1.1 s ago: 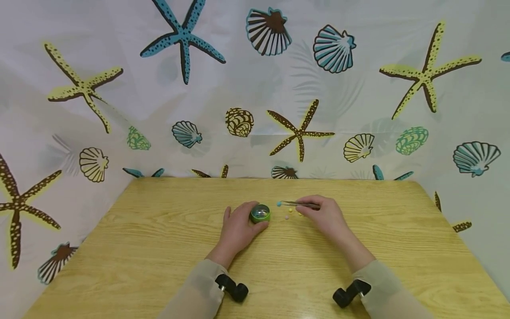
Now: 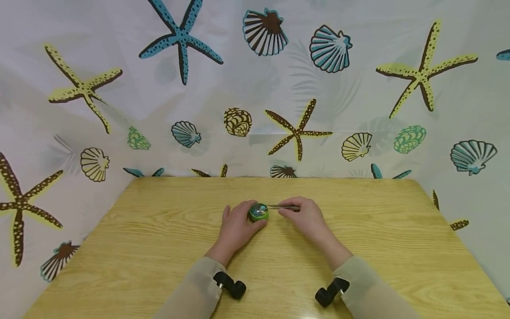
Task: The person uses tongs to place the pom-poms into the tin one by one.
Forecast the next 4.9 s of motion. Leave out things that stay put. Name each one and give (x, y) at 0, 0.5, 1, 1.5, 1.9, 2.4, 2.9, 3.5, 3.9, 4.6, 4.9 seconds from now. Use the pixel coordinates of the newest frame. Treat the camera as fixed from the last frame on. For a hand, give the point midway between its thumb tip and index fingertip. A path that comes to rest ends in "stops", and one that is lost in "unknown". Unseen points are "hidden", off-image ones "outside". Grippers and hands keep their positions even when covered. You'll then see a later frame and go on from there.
metal tweezers: (281, 206) (281, 208) (284, 205) (297, 202) (308, 202) (309, 205) stops
right hand: (263, 202) (263, 204) (265, 202) (276, 199) (286, 198) stops

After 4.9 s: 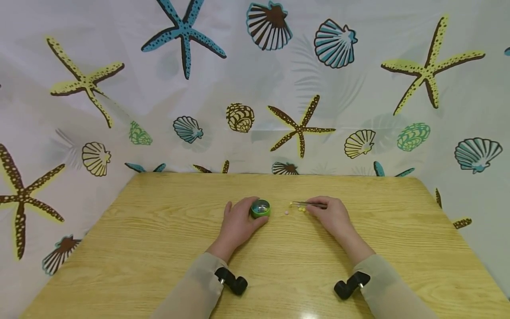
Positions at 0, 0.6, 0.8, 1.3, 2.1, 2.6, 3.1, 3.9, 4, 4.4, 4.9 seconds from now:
metal tweezers: (309, 204) (306, 200) (303, 199) (294, 197) (284, 202) (286, 201) (297, 196) (316, 197) (318, 197) (319, 200) (319, 203)
yellow pom-pom: (291, 203) (286, 198) (283, 199) (274, 196) (263, 210) hidden hidden hidden hidden hidden hidden
right hand: (288, 200) (285, 196) (282, 196) (274, 194) (265, 199) (266, 197) (276, 192) (293, 193) (294, 194) (295, 196) (296, 199)

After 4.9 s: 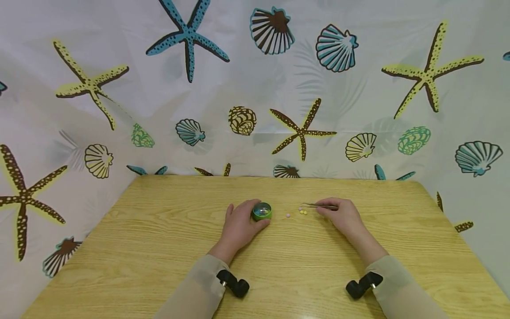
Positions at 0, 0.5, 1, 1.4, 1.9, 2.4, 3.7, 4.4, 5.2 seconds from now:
metal tweezers: (320, 206) (320, 207) (319, 207) (319, 207) (320, 207) (319, 203) (291, 201) (284, 206) (290, 204)
pink pom-pom: (300, 208) (300, 208) (300, 208) (300, 208) (301, 208) (299, 203) (271, 200) (264, 209) (264, 212)
right hand: (297, 202) (297, 203) (297, 204) (297, 203) (298, 202) (296, 199) (271, 197) (265, 202) (269, 200)

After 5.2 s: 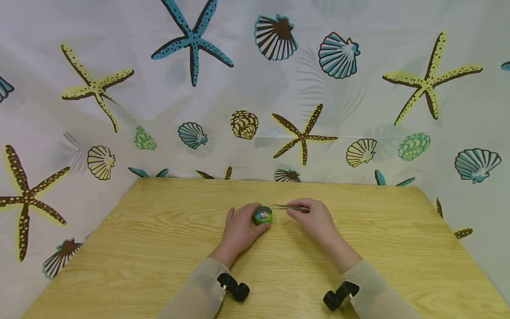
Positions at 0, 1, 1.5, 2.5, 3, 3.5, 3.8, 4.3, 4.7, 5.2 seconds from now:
metal tweezers: (291, 207) (315, 207) (324, 211) (327, 211) (327, 213) (327, 214) (326, 214) (327, 210) (322, 205) (307, 202)
yellow pom-pom: (306, 216) (306, 216) (306, 216) (306, 216) (306, 216) (306, 216) (306, 215) (307, 210) (301, 205) (286, 202)
right hand: (270, 203) (293, 203) (299, 206) (303, 208) (303, 209) (302, 209) (303, 209) (303, 206) (298, 201) (285, 199)

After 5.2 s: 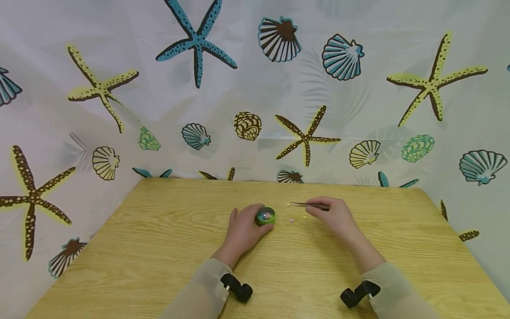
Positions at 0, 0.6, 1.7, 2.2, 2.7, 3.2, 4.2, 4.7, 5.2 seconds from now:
metal tweezers: (309, 205) (294, 205) (291, 208) (298, 206) (312, 207) (323, 209) (325, 214) stops
yellow pom-pom: (288, 205) (273, 206) (268, 216) hidden hidden hidden hidden hidden hidden
right hand: (288, 201) (274, 202) (271, 204) (278, 202) (290, 203) (300, 205) (302, 210) stops

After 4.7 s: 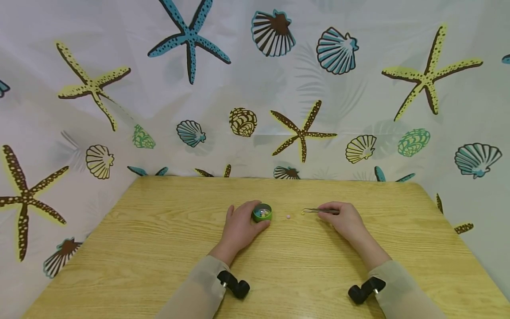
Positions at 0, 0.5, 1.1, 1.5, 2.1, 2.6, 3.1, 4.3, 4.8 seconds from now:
metal tweezers: (322, 210) (322, 211) (322, 211) (322, 211) (319, 206) (309, 202) (297, 199) (283, 206) (283, 206)
yellow pom-pom: (303, 213) (303, 213) (303, 212) (303, 212) (299, 205) (288, 201) (276, 199) (264, 209) (264, 213)
right hand: (298, 207) (299, 207) (299, 207) (299, 206) (296, 201) (287, 198) (276, 196) (266, 202) (266, 203)

